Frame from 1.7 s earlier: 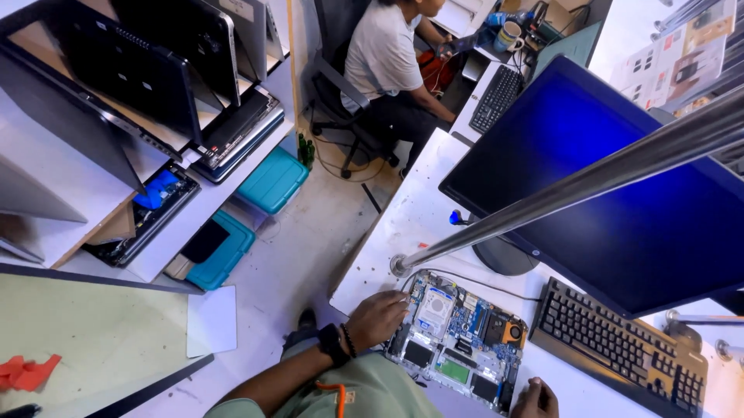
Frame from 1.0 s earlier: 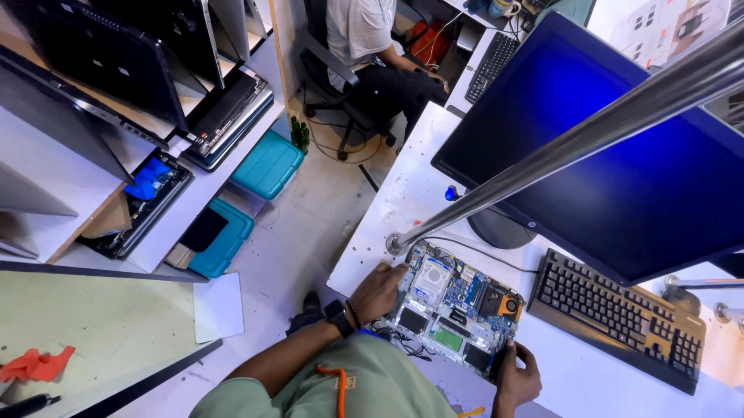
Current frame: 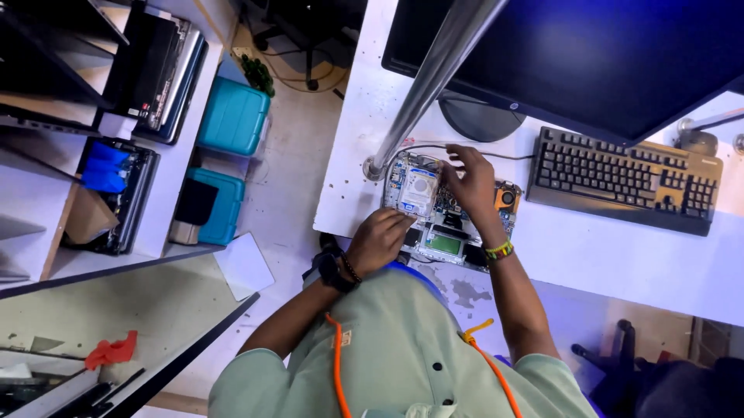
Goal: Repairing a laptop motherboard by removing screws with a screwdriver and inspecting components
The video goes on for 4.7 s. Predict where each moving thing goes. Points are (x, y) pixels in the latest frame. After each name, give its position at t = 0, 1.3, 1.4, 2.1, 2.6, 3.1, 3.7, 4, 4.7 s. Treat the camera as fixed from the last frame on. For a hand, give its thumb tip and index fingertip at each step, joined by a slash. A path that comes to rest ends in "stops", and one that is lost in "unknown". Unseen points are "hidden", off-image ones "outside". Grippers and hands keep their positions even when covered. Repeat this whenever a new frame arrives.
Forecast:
red-handled screwdriver: (432, 144) (519, 202) (537, 199) (516, 206) (464, 207) (469, 236) (443, 273) (392, 253) (490, 266)
left hand: (408, 228)/(418, 220) (452, 209)/(477, 198) (453, 210)/(477, 197) (446, 223)/(469, 218) (464, 221)/(472, 224) (471, 198)/(500, 167) (429, 197)/(410, 239) (268, 209)/(296, 262) (491, 274)/(523, 279)
right hand: (443, 161)/(447, 146) (540, 205)/(537, 189) (565, 204)/(561, 187) (566, 193)/(557, 188) (467, 213)/(456, 201) (466, 255)/(454, 266) (470, 295)/(463, 302) (468, 261)/(465, 276) (500, 269)/(488, 272)

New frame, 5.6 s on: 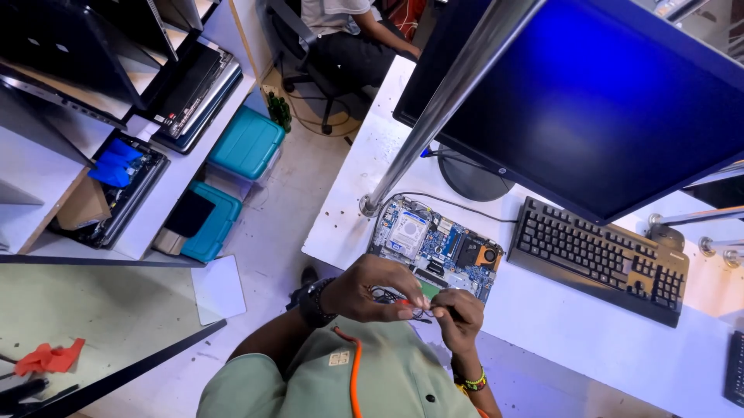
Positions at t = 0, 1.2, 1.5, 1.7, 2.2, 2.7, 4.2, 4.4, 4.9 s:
red-handled screwdriver: (418, 308) (372, 279) (384, 267) (391, 262) (419, 245) (540, 277) (428, 184) stops
left hand: (411, 315)/(420, 303) (343, 245)/(341, 261) (361, 232)/(362, 249) (381, 232)/(381, 249) (436, 226)/(439, 240) (411, 270)/(416, 236) (379, 258)/(382, 159) (395, 302)/(412, 246) (309, 225)/(338, 203)
right hand: (435, 310)/(432, 308) (399, 299)/(386, 295) (397, 292)/(397, 291) (406, 283)/(414, 293) (442, 269)/(427, 273) (474, 250)/(453, 246) (494, 324)/(584, 243) (418, 298)/(476, 236) (473, 337)/(474, 284)

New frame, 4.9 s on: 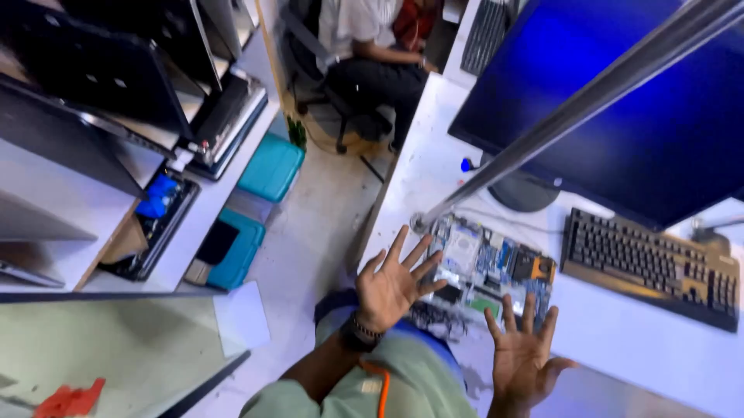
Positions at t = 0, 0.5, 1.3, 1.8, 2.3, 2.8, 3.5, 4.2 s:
red-handled screwdriver: (482, 203) (482, 203) (482, 203) (484, 200) (565, 246) (566, 255) (544, 247) (630, 285)
left hand: (385, 252)/(408, 228) (460, 279)/(479, 221) (452, 279)/(458, 270) (451, 277)/(453, 265) (459, 291)/(468, 254) (439, 276)/(463, 259) (455, 278)/(464, 244) (472, 275)/(468, 271)
right hand: (572, 359)/(554, 304) (475, 270)/(515, 224) (483, 222)/(490, 210) (495, 214)/(493, 210) (540, 252)/(530, 247) (544, 262)/(546, 254) (544, 261)/(536, 250) (601, 285)/(597, 282)

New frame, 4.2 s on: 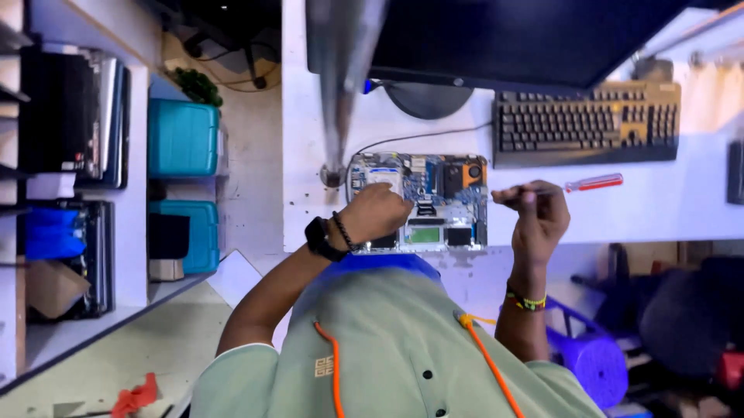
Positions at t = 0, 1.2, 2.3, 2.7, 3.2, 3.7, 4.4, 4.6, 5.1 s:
red-handled screwdriver: (552, 190) (544, 143) (509, 164) (505, 172) (579, 198) (501, 199) (475, 180) (474, 177) (479, 174)
left hand: (403, 214)/(399, 210) (543, 246)/(524, 248) (382, 192)/(396, 188) (393, 199)/(398, 181) (419, 170)/(428, 154) (435, 168)/(433, 162) (425, 155)/(429, 148) (428, 152)/(427, 145) (440, 161)/(437, 155)
right hand: (527, 192)/(525, 187) (518, 163)/(511, 164) (508, 152)/(516, 140) (513, 153)/(514, 134) (522, 200)/(574, 183) (495, 208)/(495, 190) (475, 173)/(478, 169) (472, 170)/(479, 163) (472, 169)/(477, 163)

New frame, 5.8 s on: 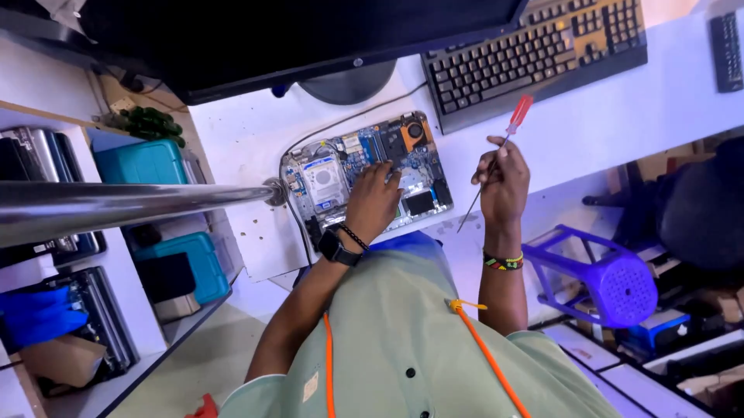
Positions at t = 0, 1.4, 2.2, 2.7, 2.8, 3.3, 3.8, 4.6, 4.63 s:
red-handled screwdriver: (496, 158) (489, 175) (419, 159) (403, 164) (400, 165) (381, 180) (378, 189) stops
left hand: (402, 190)/(397, 173) (353, 233)/(349, 215) (358, 243)/(353, 219) (345, 214)/(339, 191) (345, 218)/(336, 185) (345, 217)/(336, 191) stops
right hand: (503, 151)/(491, 137) (486, 172)/(481, 174) (403, 161)/(416, 154) (391, 164)/(399, 165) (383, 171)/(404, 139) (374, 178)/(397, 143) (370, 190)/(381, 157) (373, 192)/(379, 159) (373, 197)/(376, 165)

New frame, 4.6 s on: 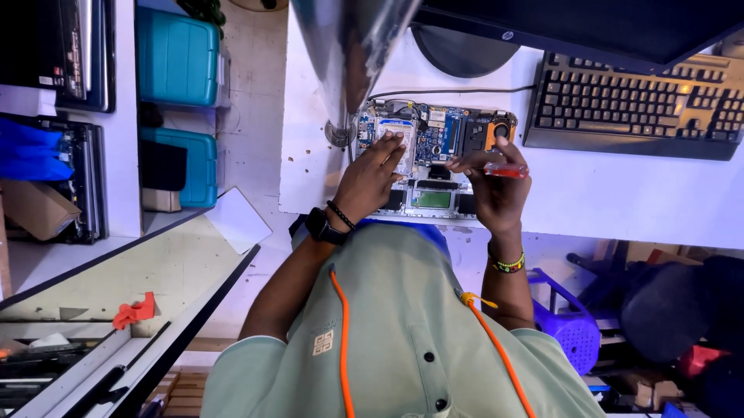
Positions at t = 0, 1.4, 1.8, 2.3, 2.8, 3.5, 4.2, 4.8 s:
red-handled screwdriver: (479, 168) (524, 172) (491, 169) (475, 171) (495, 163) (479, 155) (478, 151) (479, 142)
left hand: (403, 177)/(406, 149) (420, 170)/(434, 163) (431, 160)/(429, 155) (426, 156)/(420, 157) (424, 155)/(417, 155) (422, 158)/(424, 154) stops
right hand: (465, 169)/(496, 139) (506, 167)/(506, 144) (496, 157)/(525, 132) (472, 164)/(486, 131) (533, 158)/(496, 140) (546, 147)/(484, 147) (523, 149)/(478, 151) (515, 139)/(471, 143)

